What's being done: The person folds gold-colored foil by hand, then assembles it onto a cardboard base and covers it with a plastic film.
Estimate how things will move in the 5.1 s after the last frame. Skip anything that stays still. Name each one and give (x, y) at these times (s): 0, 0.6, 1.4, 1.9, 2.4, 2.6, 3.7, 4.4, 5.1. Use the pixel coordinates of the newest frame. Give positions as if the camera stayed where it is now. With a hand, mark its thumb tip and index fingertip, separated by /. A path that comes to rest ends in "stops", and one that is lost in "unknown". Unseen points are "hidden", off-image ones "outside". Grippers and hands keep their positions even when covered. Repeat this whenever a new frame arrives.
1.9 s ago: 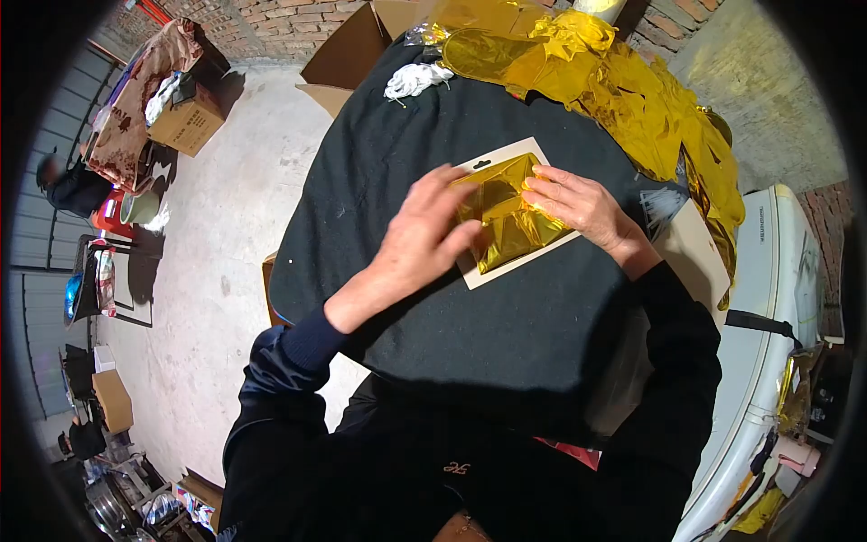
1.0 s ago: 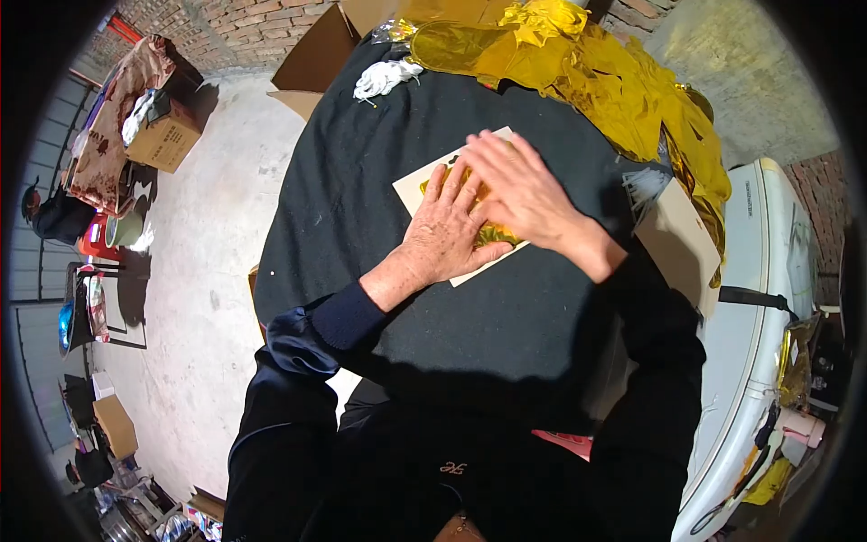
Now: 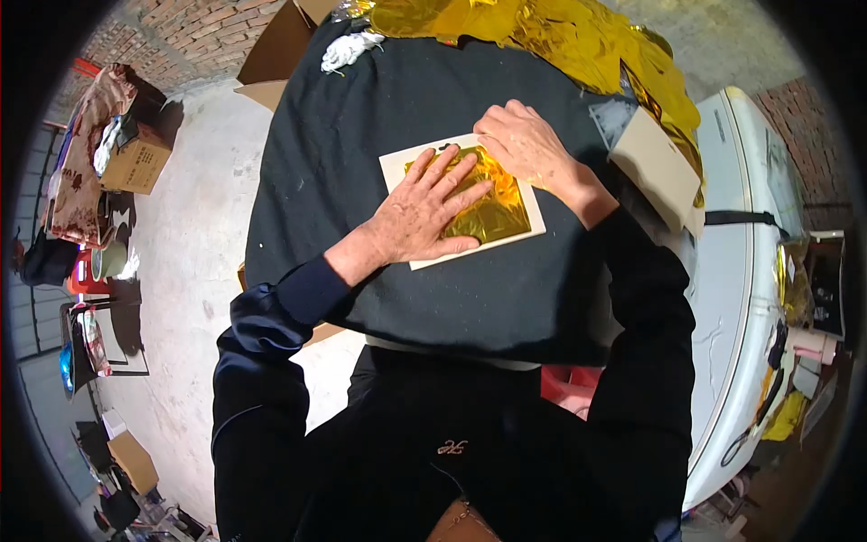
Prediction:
folded gold foil: (469, 199) (464, 273) (475, 273) stops
beige cardboard backing card: (462, 201) (459, 272) (461, 268) (461, 270) hidden hidden (465, 271) stops
left hand: (478, 245)/(492, 183) (467, 328)/(496, 267) unknown
right hand: (486, 139)/(484, 132) (469, 317)/(486, 253) (529, 275)/(525, 259) (524, 249)/(523, 268) (517, 229)/(524, 246) (516, 231)/(527, 246) (522, 227)/(532, 239) (532, 240)/(523, 255) (518, 229)/(528, 246)

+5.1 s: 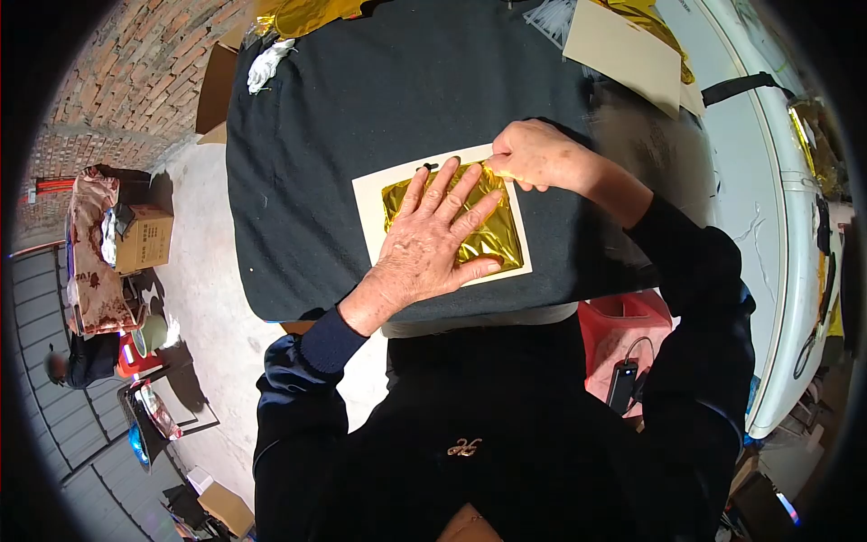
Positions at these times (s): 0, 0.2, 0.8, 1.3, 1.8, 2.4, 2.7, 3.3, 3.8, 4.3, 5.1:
clear plastic sleeve: hidden hidden hidden hidden hidden hidden hidden hidden (635, 167) (675, 175) (394, 103)
right hand: (488, 162)/(508, 177) (490, 150)/(511, 155) (533, 203)/(517, 185) (533, 201)/(508, 183) (537, 201)/(508, 189) (503, 230)/(490, 165) (513, 245)/(504, 185) (583, 233)/(601, 182) (631, 200)/(643, 181) (726, 162)/(731, 152) (444, 38)/(437, 31)

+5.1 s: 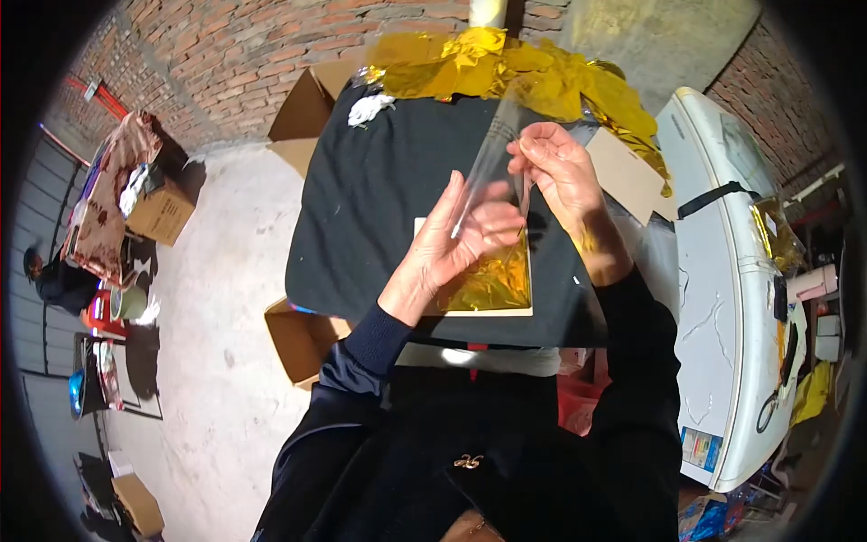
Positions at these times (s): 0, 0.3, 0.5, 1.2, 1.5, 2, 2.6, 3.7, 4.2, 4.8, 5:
folded gold foil: (485, 275) (485, 275) (485, 275) (485, 275) (485, 275) (485, 275) (485, 275) (484, 272) (491, 302) (492, 329) (493, 329)
beige cardboard backing card: (473, 270) (473, 270) (473, 270) (473, 270) (473, 270) (473, 270) (473, 270) (472, 269) (479, 301) (479, 330) (481, 330)
clear plastic sleeve: (494, 163) (456, 148) (447, 161) (439, 159) (420, 170) (398, 178) (402, 177) (416, 181) stops
left hand: (456, 172)/(504, 189) (427, 185)/(421, 179) (402, 182)/(415, 152) (409, 157)/(410, 168) (390, 185)/(381, 183) (412, 211)/(399, 194) (411, 191)/(401, 192) (480, 233)/(482, 215) (486, 263)/(488, 248) (484, 292)/(490, 271) (471, 294)/(478, 275)
right hand: (526, 139)/(520, 134) (494, 133)/(492, 143) (481, 137)/(478, 145) (492, 164)/(489, 173) (461, 153)/(467, 169) (432, 170)/(444, 183) (530, 281)/(544, 248) (522, 327)/(504, 323) (519, 351)/(508, 344) (507, 342)/(496, 328) (510, 344)/(498, 333)

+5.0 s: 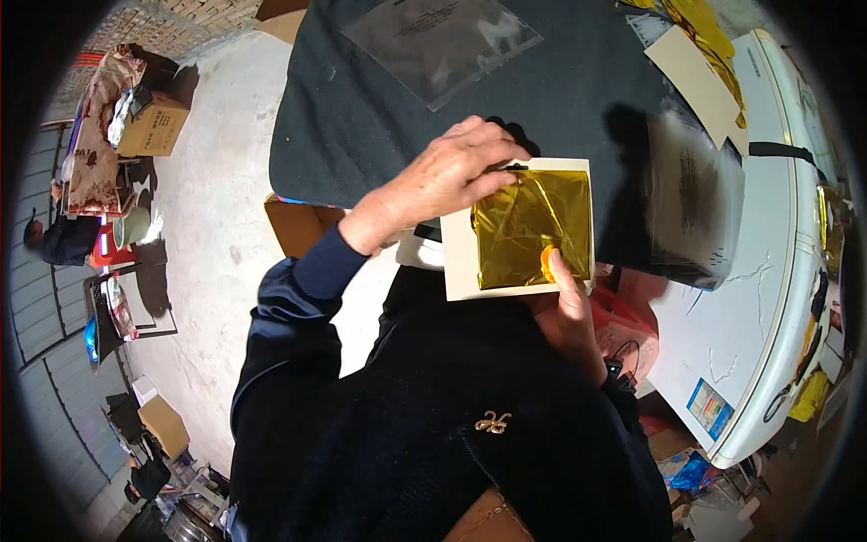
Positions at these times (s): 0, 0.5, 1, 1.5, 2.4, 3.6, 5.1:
folded gold foil: (532, 229) (533, 229) (538, 227) (541, 225) (549, 151) (550, 145) (543, 146)
beige cardboard backing card: (518, 229) (518, 229) (520, 228) (524, 226) (536, 160) stops
left hand: (513, 184)/(525, 160) (463, 206)/(490, 195) (466, 205)/(490, 199) (463, 209)/(478, 203) (484, 172)/(494, 160) (490, 165)/(496, 151) (477, 194)/(487, 161)
right hand: (553, 253)/(538, 234) (556, 253)/(539, 235) (558, 253)/(544, 233) (546, 263)/(553, 232) (593, 181)/(625, 147) (532, 190)/(536, 192) (523, 187)/(523, 173)

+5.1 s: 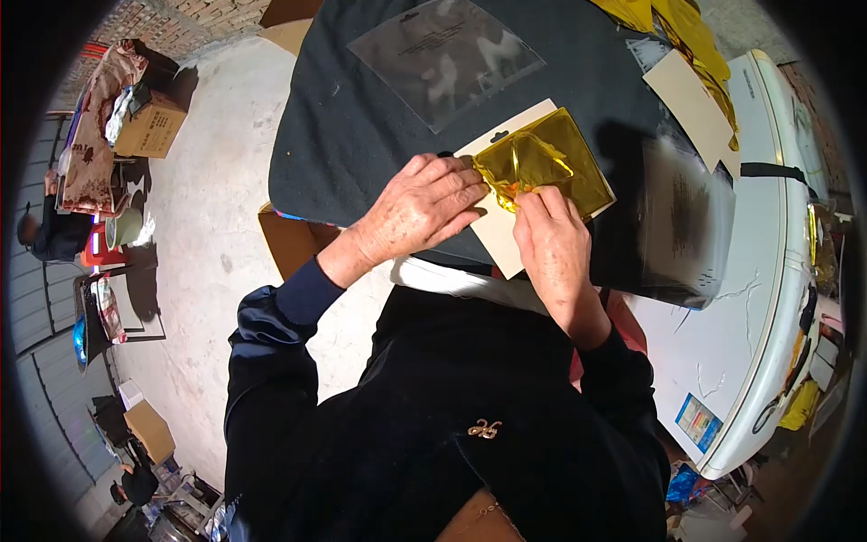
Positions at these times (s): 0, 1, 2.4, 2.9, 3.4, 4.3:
left hand: (476, 218)/(488, 186) (489, 242)/(494, 192) (479, 235)/(485, 193) (523, 162)/(519, 99) (533, 167)/(522, 108) (519, 149)/(493, 103)
right hand: (521, 212)/(522, 199) (503, 194)/(496, 151) (494, 214)/(479, 171) (487, 221)/(484, 182) (485, 229)/(483, 176) (493, 237)/(509, 155)

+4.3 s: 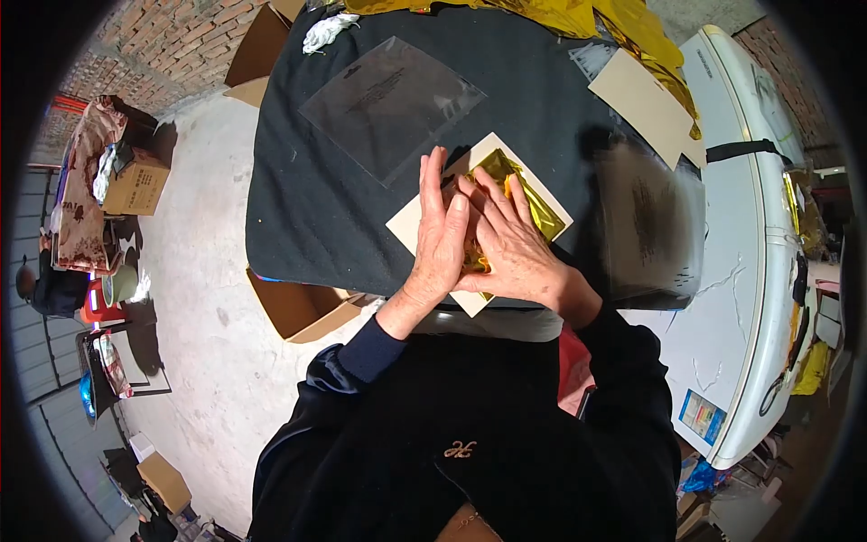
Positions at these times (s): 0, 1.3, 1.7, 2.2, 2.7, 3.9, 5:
left hand: (458, 196)/(433, 151) (536, 256)/(512, 173) (542, 253)/(511, 173) (539, 253)/(510, 174) (537, 252)/(510, 172) (542, 250)/(514, 180) (541, 247)/(512, 180)
right hand: (453, 279)/(457, 198) (510, 168)/(510, 168) (512, 160)/(517, 162) (506, 146)/(500, 148) (501, 155)/(502, 153) (525, 190)/(511, 166) (576, 282)/(552, 264)

